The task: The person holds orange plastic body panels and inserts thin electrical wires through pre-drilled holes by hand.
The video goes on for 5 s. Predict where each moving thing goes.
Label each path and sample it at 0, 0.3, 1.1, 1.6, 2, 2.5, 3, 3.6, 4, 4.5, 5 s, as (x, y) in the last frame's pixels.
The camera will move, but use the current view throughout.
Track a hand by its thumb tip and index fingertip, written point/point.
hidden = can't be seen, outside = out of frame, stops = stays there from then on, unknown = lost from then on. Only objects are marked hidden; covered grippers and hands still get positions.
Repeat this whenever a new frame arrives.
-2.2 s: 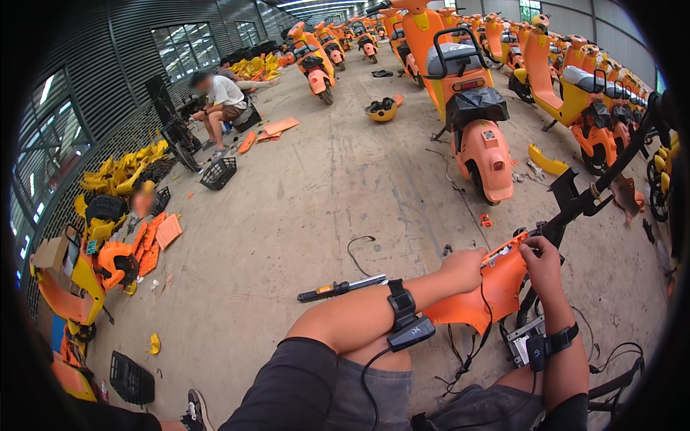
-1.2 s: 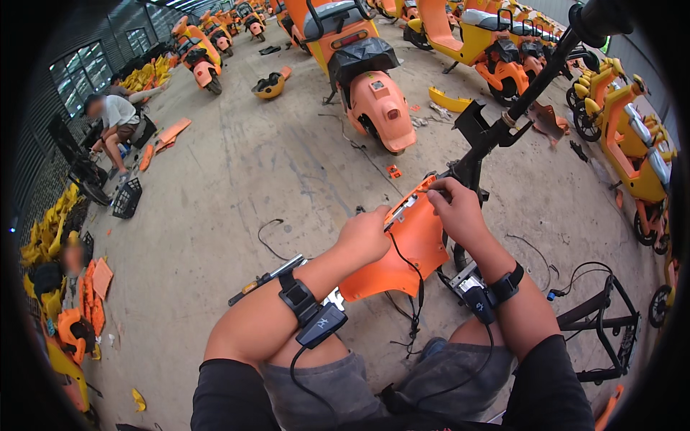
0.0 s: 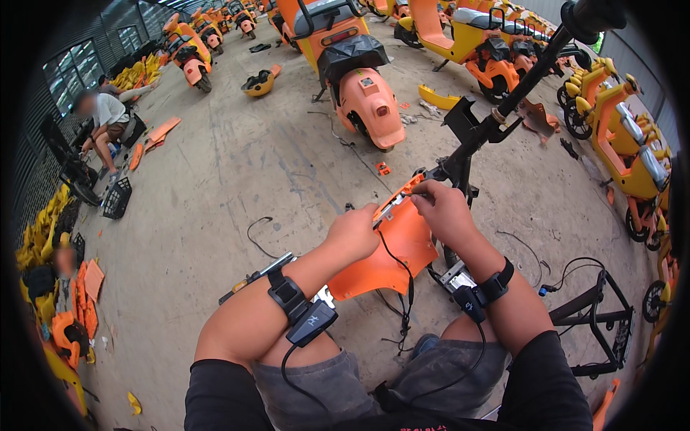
orange plastic body panel with black wire: (392, 248) (392, 248) (391, 260) (391, 262) (388, 263) (388, 260) (386, 258) (388, 257) (389, 258) (389, 263) (381, 259)
left hand: (368, 232)/(374, 215) (367, 233)/(373, 216) (369, 241)/(376, 225) (372, 242)/(379, 228) (369, 243)/(375, 226) (369, 240)/(377, 223) (367, 239)/(374, 225) (369, 239)/(374, 226) (367, 240)/(376, 224) (368, 243)/(377, 229) (361, 241)/(370, 232)
right hand: (416, 199)/(418, 194) (415, 199)/(417, 193) (412, 206)/(422, 206) (410, 199)/(427, 211) (409, 206)/(419, 206) (408, 203)/(421, 207) (407, 204)/(420, 212) (407, 204)/(418, 212) (409, 204)/(421, 214) (407, 210)/(420, 220) (401, 220)/(414, 224)

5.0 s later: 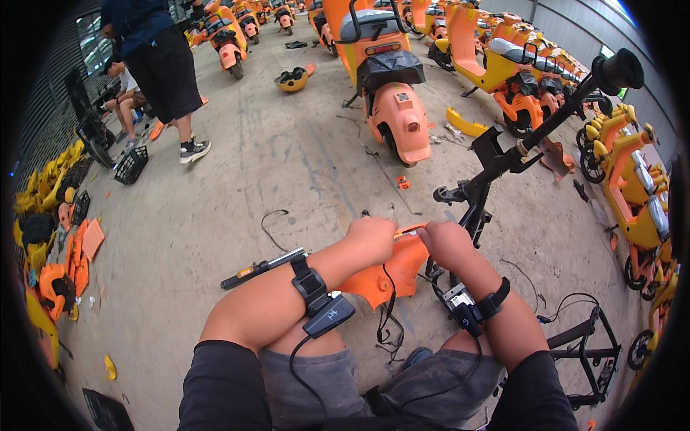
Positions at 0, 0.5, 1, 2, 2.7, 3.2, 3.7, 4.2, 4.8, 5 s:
orange plastic body panel with black wire: (395, 265) (393, 261) (401, 240) (415, 214) (411, 230) (410, 232) (408, 237) (403, 237) (408, 236) (415, 228)
left hand: (380, 245)/(388, 238) (376, 246)/(383, 238) (385, 243)/(389, 221) (396, 231)/(391, 192) (398, 242)/(400, 207) (395, 237)/(397, 215) (386, 233)/(398, 217) (384, 233)/(397, 216) (388, 237)/(404, 210) (401, 237)/(415, 199)
right hand: (420, 231)/(431, 238) (416, 226)/(420, 242) (428, 215)/(424, 223) (439, 203)/(434, 214) (430, 213)/(430, 222) (429, 215)/(434, 223) (427, 218)/(436, 227) (423, 224)/(431, 233) (430, 214)/(426, 229) (436, 208)/(432, 224)

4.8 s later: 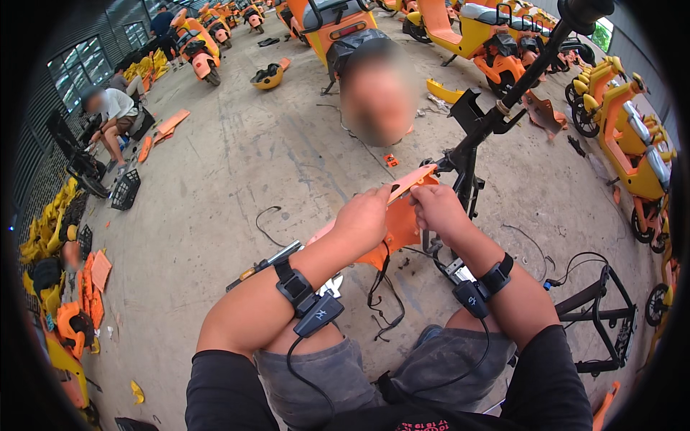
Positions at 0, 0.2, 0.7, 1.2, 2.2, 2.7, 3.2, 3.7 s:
orange plastic body panel with black wire: (395, 214) (400, 205) (403, 196) (401, 194) (391, 212) (391, 216) (392, 219) (394, 212)
left hand: (374, 218)/(387, 189) (387, 216)/(396, 175) (393, 217)/(408, 161) (386, 213)/(399, 161) (379, 221)/(398, 181) (375, 221)/(398, 183) (373, 224)/(397, 187) (378, 222)/(396, 179)
right hand: (414, 189)/(412, 204) (418, 182)/(417, 199) (421, 177)/(416, 196) (420, 173)/(415, 191) (412, 199)/(423, 205) (412, 198)/(425, 206) (411, 192)/(421, 211) (414, 184)/(412, 206)

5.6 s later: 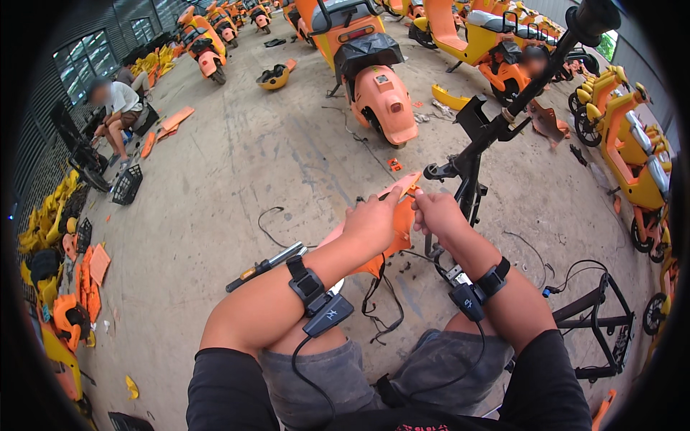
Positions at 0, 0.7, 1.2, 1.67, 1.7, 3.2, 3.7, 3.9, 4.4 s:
right hand: (417, 190)/(414, 210) (407, 205)/(423, 211) (410, 205)/(423, 211) (412, 207)/(417, 220) (412, 208)/(417, 221) (416, 193)/(412, 211) stops

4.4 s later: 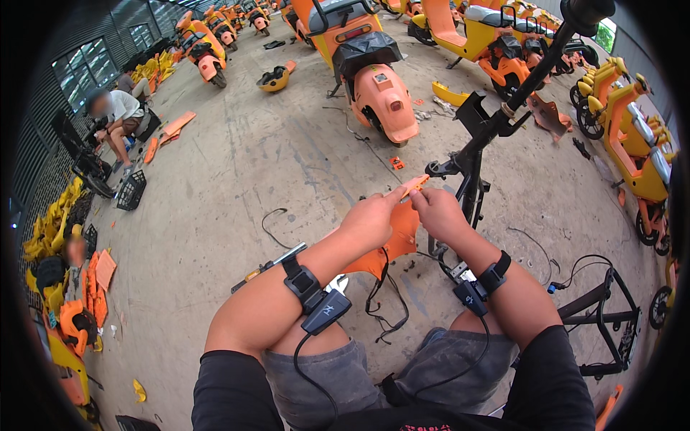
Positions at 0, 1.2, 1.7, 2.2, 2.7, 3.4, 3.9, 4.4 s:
orange plastic body panel with black wire: (397, 226) (387, 200) (381, 209) (381, 210) (381, 207) (385, 204) (381, 211) (378, 214)
left hand: (379, 225)/(400, 190) (400, 226)/(398, 176) (409, 222)/(365, 165) (407, 225)/(368, 164) (403, 228)/(372, 158) (399, 227)/(385, 159) (401, 228)/(377, 164) (404, 231)/(375, 167)
right hand: (413, 193)/(418, 206) (421, 175)/(418, 192) (418, 175)/(414, 194) (421, 178)/(417, 196) (420, 183)/(418, 198) (419, 184)/(419, 197) (419, 186)/(412, 206) (411, 189)/(407, 207)

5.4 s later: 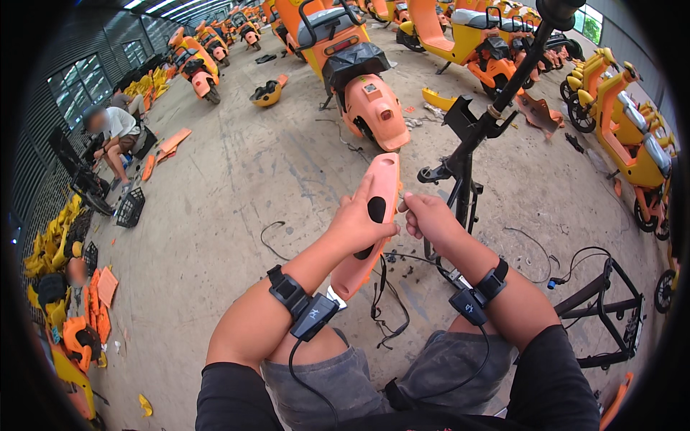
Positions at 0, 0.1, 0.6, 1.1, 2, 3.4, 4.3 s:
left hand: (396, 233)/(364, 176) (395, 231)/(361, 175) (389, 219)/(355, 179) (381, 211)/(347, 185) (384, 209)/(352, 199) (374, 210)/(344, 190) (371, 196)/(337, 178)
right hand: (407, 195)/(401, 213) (407, 195)/(398, 209) (402, 206)/(393, 207) (384, 213)/(379, 213) (391, 218)/(390, 210) (430, 181)/(422, 185) (390, 254)/(404, 254)

